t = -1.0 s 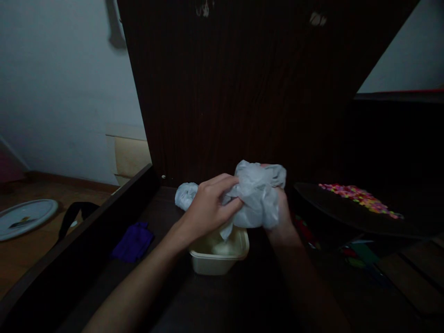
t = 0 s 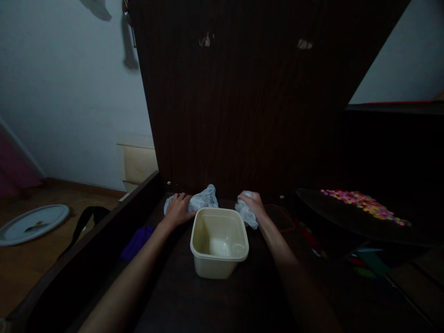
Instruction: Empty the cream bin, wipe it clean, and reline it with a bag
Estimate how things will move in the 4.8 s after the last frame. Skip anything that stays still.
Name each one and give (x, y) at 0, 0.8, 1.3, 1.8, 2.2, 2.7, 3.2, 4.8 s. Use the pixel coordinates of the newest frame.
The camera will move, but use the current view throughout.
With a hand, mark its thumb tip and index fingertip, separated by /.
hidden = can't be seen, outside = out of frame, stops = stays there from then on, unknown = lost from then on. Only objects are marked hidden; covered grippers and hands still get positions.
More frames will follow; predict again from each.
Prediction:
crumpled white plastic bag: (246, 209) (207, 198) (218, 203) stops
white plastic bin liner bag: (198, 201) (172, 190) (185, 171) (227, 217) (208, 219) (206, 221) (203, 222) hidden
left hand: (194, 212)/(193, 199) (172, 203)/(164, 199) (196, 198)/(189, 181) (219, 222)/(219, 221) (207, 187)/(209, 200) (216, 184)/(209, 192) (217, 192)/(207, 195) (217, 197)/(219, 196)
right hand: (237, 193)/(245, 199) (213, 203)/(214, 191) (231, 206)/(227, 208) unknown

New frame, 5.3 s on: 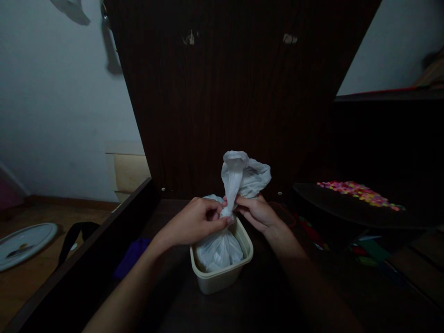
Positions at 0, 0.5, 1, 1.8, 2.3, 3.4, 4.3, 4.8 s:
white plastic bin liner bag: (228, 217) (221, 225) (219, 230) (219, 233) (218, 239) stops
left hand: (231, 220)/(221, 229) (224, 212)/(210, 222) (221, 213)/(214, 224) (215, 211)/(215, 224) (215, 216)/(218, 218) (214, 213)/(211, 219) (213, 213)/(207, 220) (212, 213)/(206, 220)
right hand: (230, 195)/(233, 189) (244, 203)/(242, 207) (223, 215)/(222, 210) (226, 213)/(232, 210) (226, 221)/(233, 222) (225, 220)/(230, 214) (222, 224)/(224, 219) (224, 218)/(226, 224)

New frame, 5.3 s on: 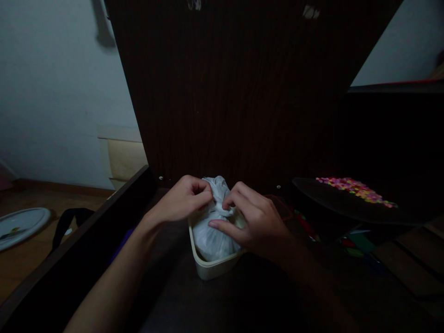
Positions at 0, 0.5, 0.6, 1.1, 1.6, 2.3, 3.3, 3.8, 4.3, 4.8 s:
left hand: (210, 197)/(205, 207) (210, 196)/(205, 204) (211, 197)/(206, 206) (214, 202)/(210, 207) (215, 201)/(212, 207) (221, 202)/(223, 201) (219, 201)/(217, 211) (216, 205)/(219, 208) (219, 197)/(219, 182) (214, 202)/(216, 181)
right hand: (215, 218)/(225, 212) (227, 210)/(235, 215) (222, 213)/(231, 209) (228, 210)/(239, 220) (215, 219)/(229, 216) (229, 214)/(237, 221) (228, 216)/(241, 225) (233, 201)/(239, 205) (223, 210)/(229, 210) (238, 202)/(240, 208)

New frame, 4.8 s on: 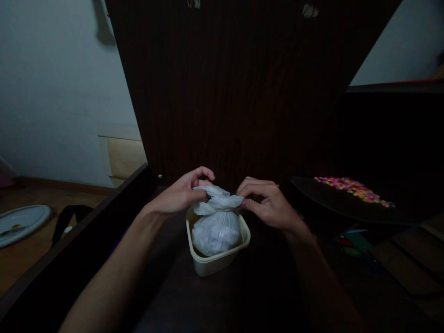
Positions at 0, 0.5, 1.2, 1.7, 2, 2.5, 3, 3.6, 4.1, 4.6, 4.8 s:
white plastic bin liner bag: (217, 223) (217, 224) (219, 211) (246, 187) (234, 197) (222, 205) (223, 205) (222, 188) (212, 186) (222, 187) (220, 211)
left hand: (211, 200)/(213, 179) (215, 192)/(216, 174) (205, 193)/(210, 188) (222, 208)/(224, 195) (224, 201)/(213, 192) (221, 197)/(220, 170) (230, 187)/(218, 182) (231, 191)/(224, 160) (224, 202)/(231, 190) (207, 173)/(178, 113) (194, 185)/(207, 140)
right hand: (235, 199)/(237, 206) (220, 209)/(223, 200) (254, 179)/(260, 178) (292, 161)/(266, 159) (271, 172)/(274, 162) (260, 174)/(268, 180) (237, 194)/(247, 197) (240, 196)/(248, 194) (238, 185)/(236, 184) (267, 171)/(271, 175) (267, 191)/(266, 182)

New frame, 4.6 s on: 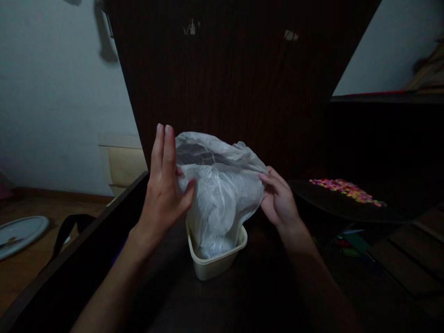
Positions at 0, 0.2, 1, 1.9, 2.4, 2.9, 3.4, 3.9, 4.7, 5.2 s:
white plastic bin liner bag: (219, 192) (218, 215) (214, 226) (196, 235) (226, 290) (219, 263) (221, 259) (207, 256) (212, 248) (213, 244)
left hand: (205, 180)/(178, 128) (194, 192)/(204, 150) (192, 214)/(185, 225) (167, 181)/(221, 212) (212, 290)/(220, 266) (196, 240)/(194, 243) (178, 213)/(174, 220) (173, 215)/(173, 215) (181, 202)/(182, 202) (197, 212)/(195, 211)
right hand: (260, 176)/(264, 180) (260, 195)/(260, 186) (249, 186)/(243, 181) (231, 233)/(225, 172) (262, 244)/(270, 255) (256, 218)/(248, 219) (258, 189)/(260, 195) (252, 238)/(246, 228) (246, 268)/(239, 277) (245, 264)/(240, 270)

